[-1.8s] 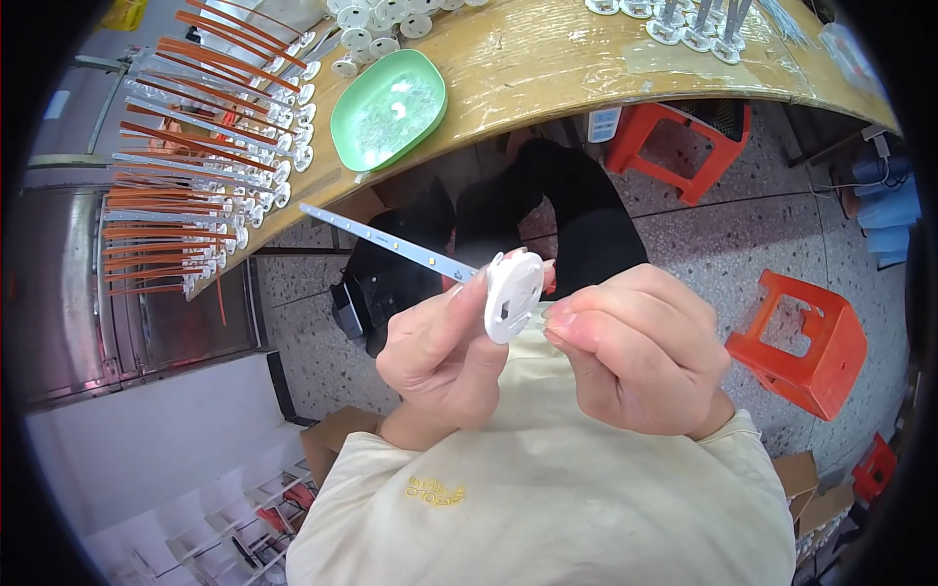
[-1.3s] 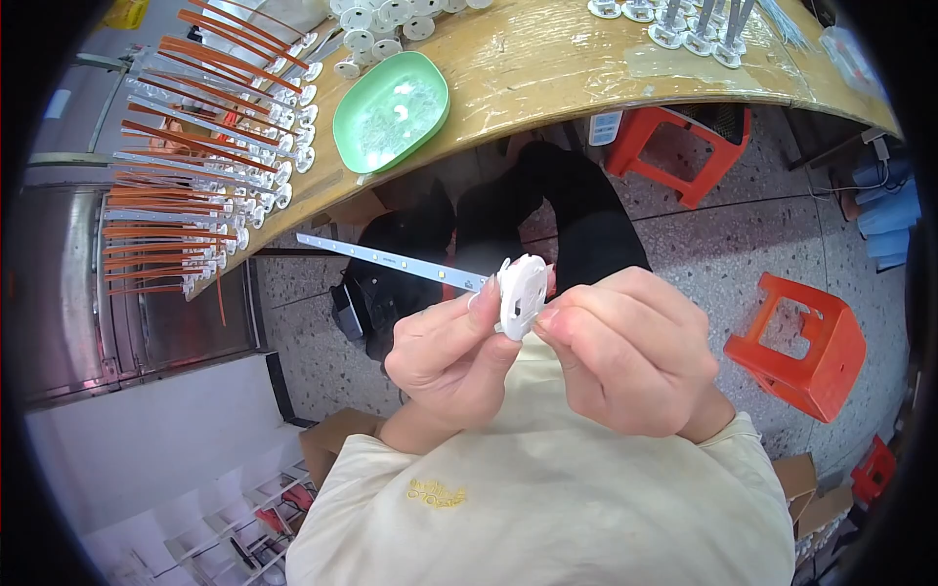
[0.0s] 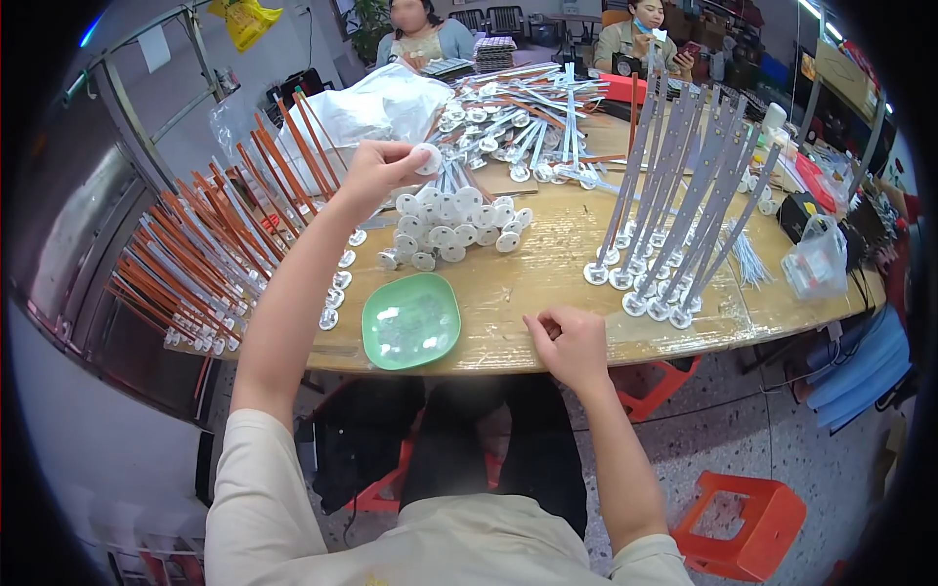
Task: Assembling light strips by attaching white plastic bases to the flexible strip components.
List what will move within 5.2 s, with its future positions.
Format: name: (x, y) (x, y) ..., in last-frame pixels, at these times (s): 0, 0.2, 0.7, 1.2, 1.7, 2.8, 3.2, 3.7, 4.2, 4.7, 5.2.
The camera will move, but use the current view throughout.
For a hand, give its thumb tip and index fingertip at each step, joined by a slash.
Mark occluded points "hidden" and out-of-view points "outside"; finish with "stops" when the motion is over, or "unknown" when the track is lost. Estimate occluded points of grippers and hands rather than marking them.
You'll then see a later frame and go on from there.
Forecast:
LED strip with round white base: (627, 190) (627, 190) (627, 190) (626, 191) (554, 294) (370, 419) (346, 452) (292, 460) (301, 448) (309, 457) (431, 492)
small clear plastic tab: hidden hidden hidden hidden hidden hidden hidden hidden (415, 321) (452, 473) (498, 509)
left hand: (425, 153)/(433, 157) (440, 167)/(441, 172) (487, 208)/(487, 198) (589, 284)/(603, 272) (555, 404)/(574, 375) (436, 528)/(444, 516) (401, 573)/(398, 561) (368, 573)/(352, 558) (386, 557)/(376, 542) (404, 511)/(397, 455) (480, 525)/(478, 474)
right hand: (530, 319)/(542, 323) (522, 322)/(539, 329) (521, 320)/(537, 327) (528, 319)/(540, 326) (567, 355)/(566, 339) (426, 457)/(424, 472) (394, 438)/(394, 424) (414, 344)/(403, 334) (416, 322)/(422, 320) (466, 472)/(463, 465) (504, 510)/(515, 507)

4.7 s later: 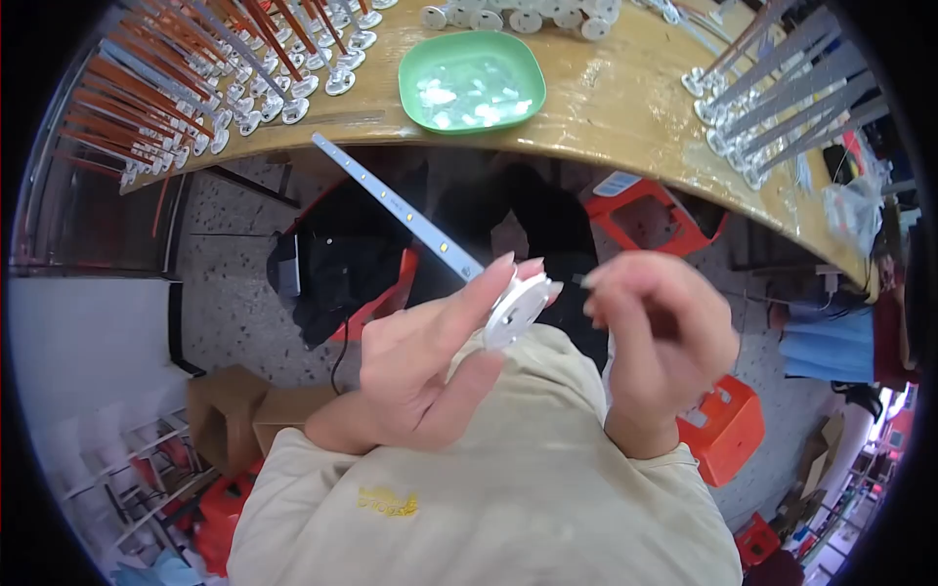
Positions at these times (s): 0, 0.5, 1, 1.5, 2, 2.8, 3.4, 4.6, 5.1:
LED strip with round white base: (418, 224) (593, 283) (631, 249) (694, 47) outside outside outside hidden hidden
orange-backed LED strip with round white base: (743, 31) (743, 31) (743, 31) (743, 31) (743, 31) (743, 31) (743, 31) (743, 31) (701, 14)
small clear plastic tab: (577, 280) (623, 340) (633, 338) hidden hidden hidden hidden hidden hidden
left hand: (488, 345)/(497, 247) (590, 364)/(617, 284) (600, 354)/(633, 289) (662, 214)/(695, 160) outside outside outside (668, 46)/(676, 43) (678, 95)/(673, 79)
right hand: (596, 281)/(604, 268) (625, 343)/(648, 338) (627, 344)/(650, 333) (678, 135)/(682, 138) (648, 111)/(650, 119) (644, 113)/(644, 117) (645, 113)/(646, 117) (698, 117)/(688, 125) (684, 109)/(682, 122)

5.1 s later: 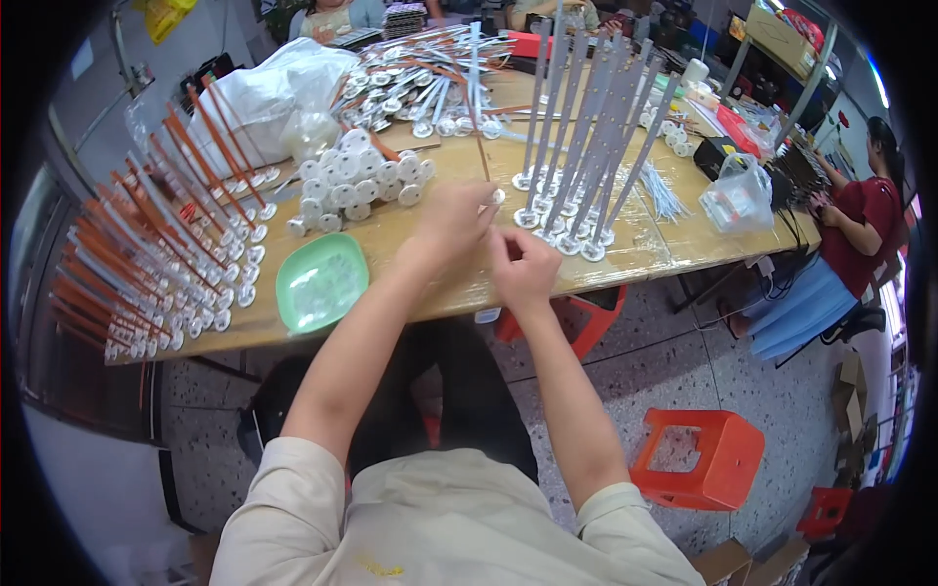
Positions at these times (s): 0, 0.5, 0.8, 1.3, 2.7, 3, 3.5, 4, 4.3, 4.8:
orange-backed LED strip with round white base: (479, 132) (403, 325) (473, 335) (345, 346) (253, 399) (235, 406) (263, 404) (264, 403) (250, 386) (334, 370)
small clear plastic tab: hidden hidden hidden hidden hidden hidden hidden (349, 275) (362, 294) (424, 417)
left hand: (497, 212)/(491, 199) (420, 453)/(425, 446) (438, 479)/(453, 464) (406, 480)/(410, 467) (332, 505)/(322, 481) (294, 479)/(306, 445) (325, 482)/(325, 463) (327, 484)/(331, 462) (347, 466)/(330, 434) (417, 431)/(389, 389)
right hand: (495, 228)/(501, 239) (409, 421)/(413, 414) (433, 414)/(421, 425) (374, 413)/(372, 434) (375, 272)/(376, 267) (359, 250)/(355, 243) (361, 258)/(356, 250) (354, 270)/(353, 261) (366, 283)/(365, 279) (432, 423)/(430, 411)

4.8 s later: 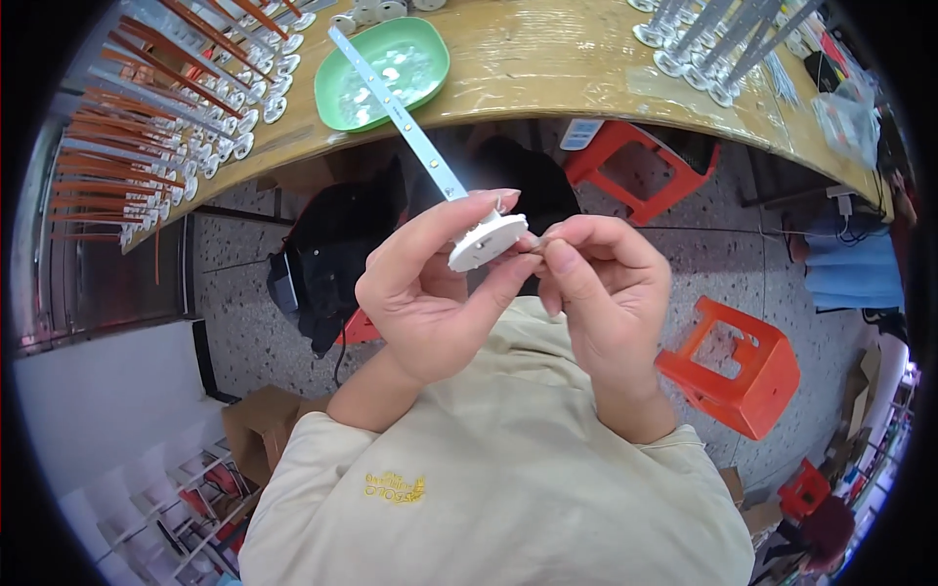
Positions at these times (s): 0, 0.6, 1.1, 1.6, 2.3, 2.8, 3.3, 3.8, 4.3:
orange-backed LED strip with round white base: (415, 139) (469, 127) (466, 121) (461, 118) (449, 169) (424, 149) (473, 80) outside outside
small clear plastic tab: (536, 243) (572, 227) (586, 247) (573, 249) (570, 245) (560, 240) hidden hidden hidden
left hand: (521, 265)/(492, 193) (553, 245)/(530, 155) (564, 257)/(527, 153) (549, 255)/(526, 160) (541, 261)/(529, 189) (545, 256)/(540, 191) (547, 218)/(575, 175) (460, 86)/(446, 34) outside
right hand: (548, 254)/(547, 235) (581, 234)/(596, 226) (593, 253)/(591, 235) (574, 256)/(586, 245) (571, 250)/(598, 241) (568, 238)/(585, 236) (567, 232)/(590, 218) (639, 63)/(633, 77) (588, 54)/(596, 72)

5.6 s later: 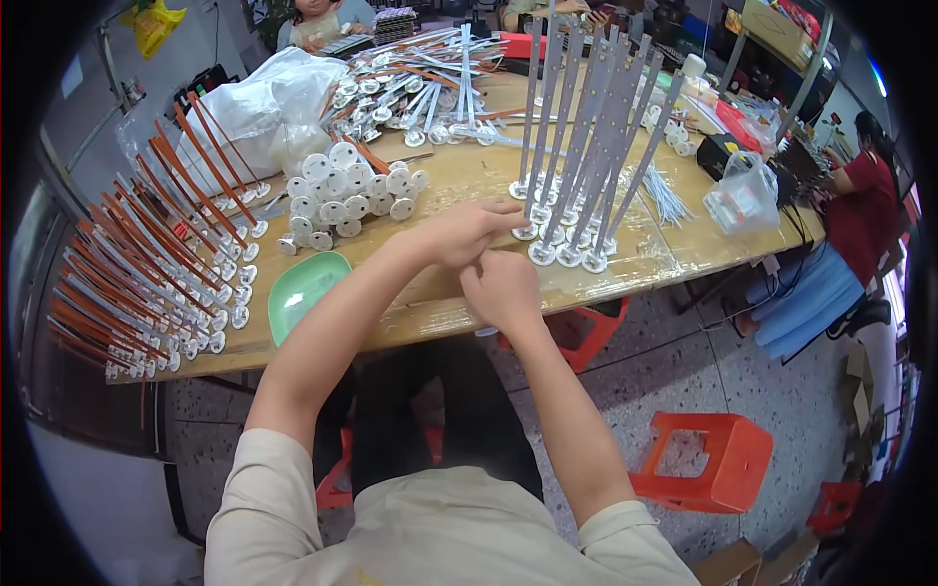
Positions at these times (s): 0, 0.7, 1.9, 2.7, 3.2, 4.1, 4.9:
LED strip with round white base: (539, 139) (469, 159) (377, 385) (293, 407) (290, 403) (269, 403) (346, 433)
orange-backed LED strip with round white base: (529, 110) (511, 118) (444, 176) stops
left hand: (493, 230)/(526, 219) (466, 231)/(462, 200) (445, 530)/(436, 518) (383, 537)/(362, 529) (378, 524)/(353, 511) (375, 482)/(333, 450) (414, 496)/(356, 435)
right hand: (468, 265)/(477, 273) (466, 267)/(473, 272) (390, 442)/(423, 467) (331, 294)/(328, 284) (344, 300)/(342, 294) (377, 398)/(373, 398) (416, 480)/(418, 463)

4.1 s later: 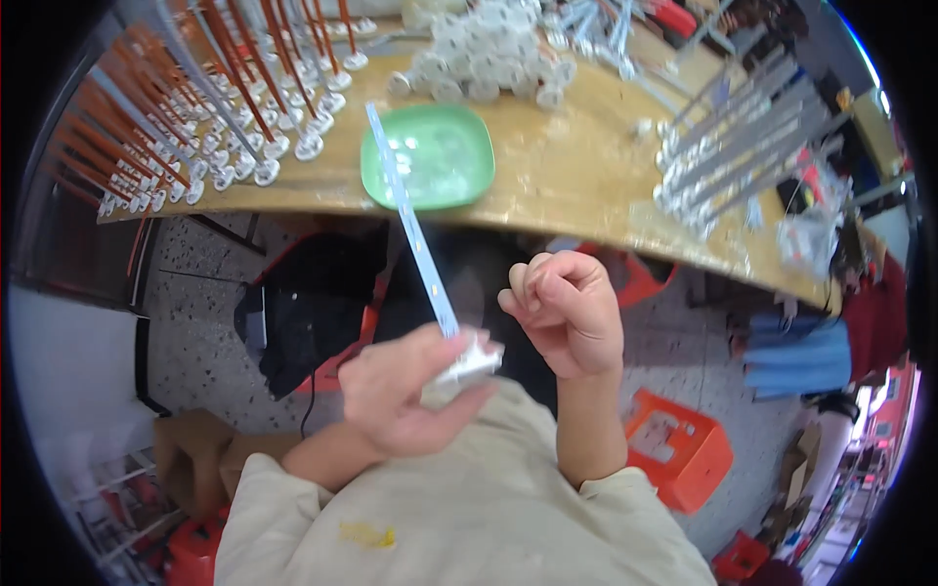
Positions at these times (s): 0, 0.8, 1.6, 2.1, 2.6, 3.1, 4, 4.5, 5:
LED strip with round white base: (418, 246) (494, 280) (470, 267) (483, 286) (462, 294) (440, 247) outside outside (518, 13)
small clear plastic tab: hidden (551, 358) (542, 371) (576, 394) (546, 388) hidden hidden hidden hidden
left hand: (487, 381)/(465, 331) (532, 405)/(507, 318) (521, 375)/(501, 311) (499, 426)/(523, 343) (524, 406)/(536, 350) (509, 411)/(494, 332) outside outside (527, 14)/outside
right hand: (539, 279)/(536, 277) (537, 385)/(567, 366) (542, 377)/(563, 367) (566, 392)/(594, 387) (554, 397)/(567, 384) (597, 362)/(610, 348) (600, 159)/(600, 165) stops

